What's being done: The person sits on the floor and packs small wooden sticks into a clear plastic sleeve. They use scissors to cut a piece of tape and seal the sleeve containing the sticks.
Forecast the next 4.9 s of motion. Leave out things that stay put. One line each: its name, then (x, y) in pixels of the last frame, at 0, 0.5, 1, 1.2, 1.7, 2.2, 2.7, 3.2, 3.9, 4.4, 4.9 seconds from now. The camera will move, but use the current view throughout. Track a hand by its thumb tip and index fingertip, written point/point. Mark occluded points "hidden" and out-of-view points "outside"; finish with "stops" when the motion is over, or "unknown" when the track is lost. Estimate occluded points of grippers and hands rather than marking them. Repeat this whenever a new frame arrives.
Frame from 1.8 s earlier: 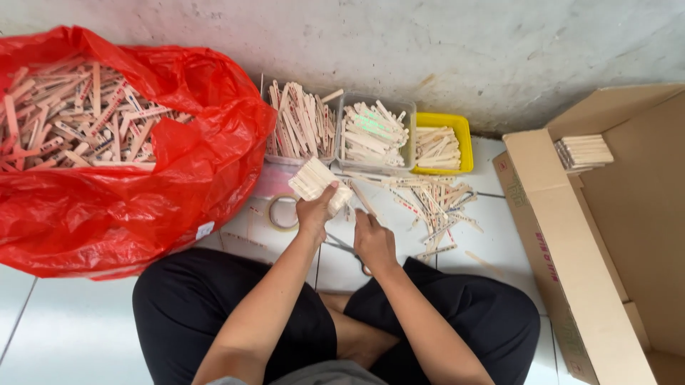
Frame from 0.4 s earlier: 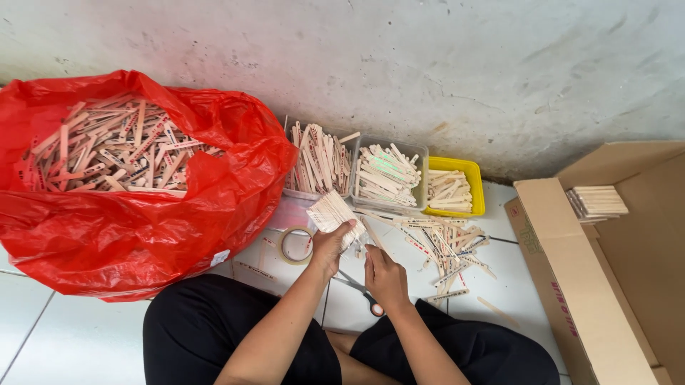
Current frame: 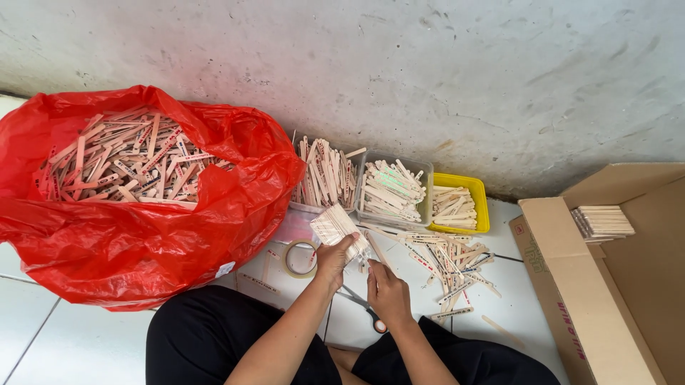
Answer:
clear plastic sleeve of wooden sticks: (338, 230) (338, 231) (350, 237) (348, 233) (344, 235) (370, 252) (337, 230) stops
small wooden stick: (365, 259) (362, 263) (371, 263) (373, 265) (379, 276) hidden hidden hidden hidden hidden hidden
small wooden stick: hidden hidden hidden hidden hidden hidden hidden (426, 251) (362, 260) stops
left hand: (358, 234)/(351, 232) (357, 236)/(351, 231) (371, 247)/(365, 239) (370, 247)/(364, 240) (363, 242)/(356, 231) (387, 268)/(385, 261) (352, 228)/(343, 225) (356, 232)/(346, 231) (349, 233)/(341, 226) (357, 235)/(350, 229) (352, 232)/(346, 228)
right hand: (373, 272)/(369, 262) (372, 280)/(366, 263) (373, 273)/(374, 264) (371, 274)/(373, 258) (381, 295)/(374, 262) (372, 282)/(394, 264) (402, 272)/(404, 263) (418, 260)/(415, 258) (368, 272)/(363, 257) (368, 270)/(368, 264) (362, 272)/(365, 262)

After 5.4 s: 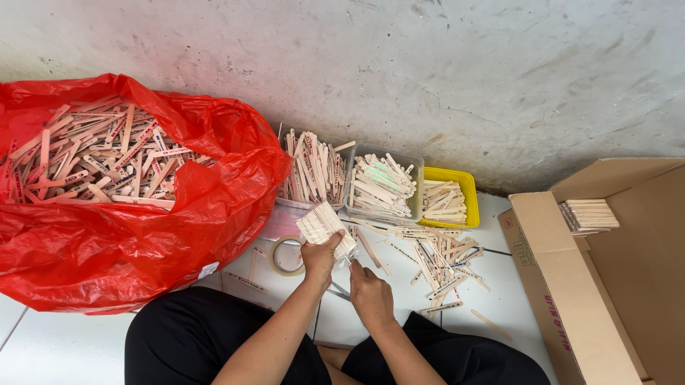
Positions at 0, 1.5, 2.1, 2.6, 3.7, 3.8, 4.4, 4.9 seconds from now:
clear plastic sleeve of wooden sticks: (325, 229) (320, 226) (337, 235) (340, 238) (345, 243) (342, 243) (347, 246) (334, 241)
left hand: (344, 232)/(336, 227) (337, 226)/(328, 221) (355, 240)/(346, 233) (359, 246)/(353, 238) (354, 244)/(352, 235) (348, 237)/(349, 234) (352, 241)/(352, 241) (347, 235)/(337, 233)
right hand: (351, 273)/(354, 261) (360, 271)/(363, 270) (352, 276)/(357, 262) (370, 273)/(359, 270) (353, 274)/(353, 253) (349, 274)/(348, 255) (351, 273)/(353, 257) (394, 255)/(396, 244)

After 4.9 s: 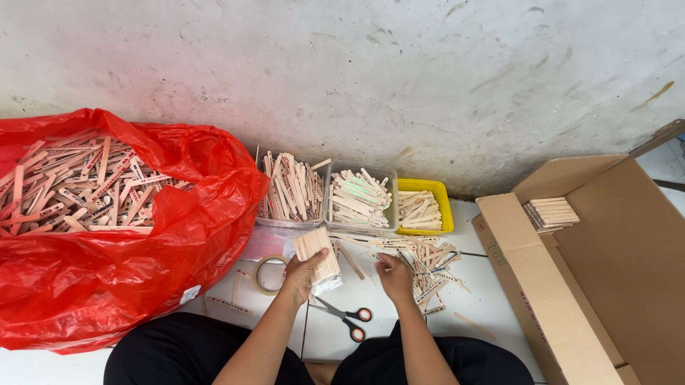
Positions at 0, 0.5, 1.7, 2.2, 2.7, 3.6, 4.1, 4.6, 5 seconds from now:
small printed wooden stick: hidden (378, 267) (377, 250) (374, 251) (403, 240) (404, 241) (375, 247) (385, 240) (417, 236)
right hand: (376, 265)/(377, 255) (377, 268)/(377, 264) (380, 256)/(378, 257) (376, 257)/(375, 258) (404, 252)/(401, 250) (405, 252)/(404, 251) (378, 256)/(378, 255) (387, 252)/(388, 250) (416, 247)/(414, 246)

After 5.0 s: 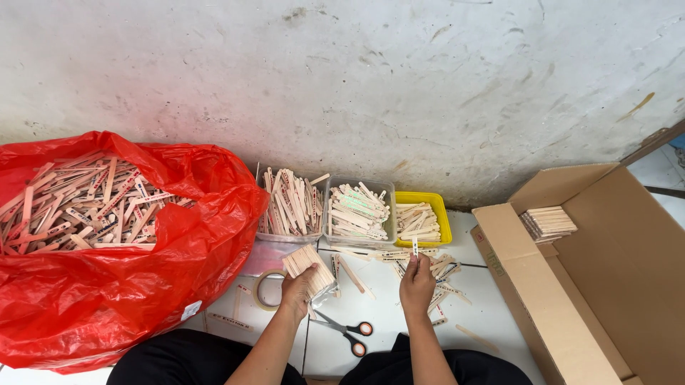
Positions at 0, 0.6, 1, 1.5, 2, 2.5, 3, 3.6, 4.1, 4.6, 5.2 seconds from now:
clear plastic sleeve of wooden sticks: (308, 271) (309, 271) (309, 271) (309, 270) (309, 271) (309, 270) (309, 271) (309, 270) (310, 265) (304, 259) (300, 259)
small printed wooden stick: (415, 248) (407, 251) (411, 249) (411, 248) (386, 255) (393, 251) (409, 249) (362, 270) (350, 275) (331, 288) (324, 291)
right hand: (415, 259)/(413, 259) (409, 262)/(407, 261) (413, 260)/(411, 258) (411, 259)/(410, 258) (389, 266)/(389, 264) (396, 263)/(393, 262) (409, 259)/(407, 258) (365, 276)/(366, 275) (356, 285)/(356, 280) (337, 299)/(336, 293) (332, 301)/(331, 296)

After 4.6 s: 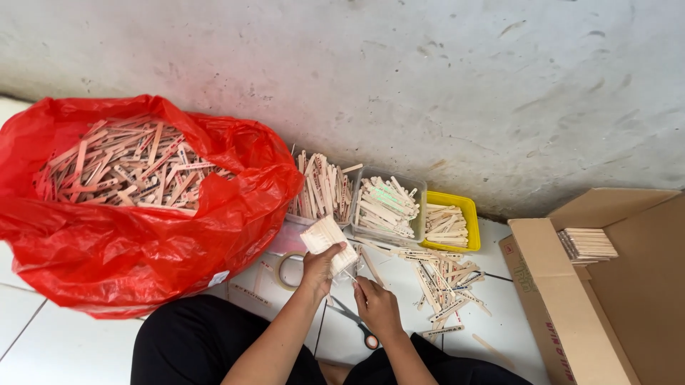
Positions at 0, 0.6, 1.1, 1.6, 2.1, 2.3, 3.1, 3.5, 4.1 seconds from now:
right hand: (356, 287)/(355, 281) (351, 288)/(351, 284) (357, 285)/(356, 282) (352, 278)/(358, 304) (352, 279)/(360, 302) stops

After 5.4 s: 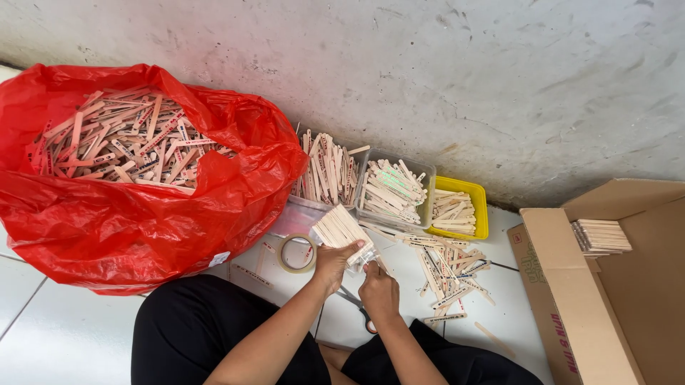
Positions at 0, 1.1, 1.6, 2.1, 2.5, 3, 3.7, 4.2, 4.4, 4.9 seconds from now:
clear plastic sleeve of wooden sticks: (342, 234) (355, 247) (354, 254) (358, 251) (368, 254) (369, 258) (367, 244) (368, 251) (368, 252) (373, 261)
left hand: (364, 243)/(357, 236) (355, 247)/(345, 234) (359, 255)/(348, 241) (364, 252)/(358, 238) (377, 254)/(370, 242) (377, 256)/(369, 248) (365, 244)/(361, 238) (374, 250)/(371, 245) (375, 254)/(370, 249) (375, 270)/(374, 258)
right hand: (373, 271)/(369, 269) (391, 256)/(388, 256) (393, 262)/(389, 267) (389, 265)/(383, 255) (386, 254)/(392, 257) (388, 256)/(395, 262) (372, 259)/(369, 252) (364, 270)/(366, 259) (359, 270)/(367, 261) (370, 268)/(373, 266)

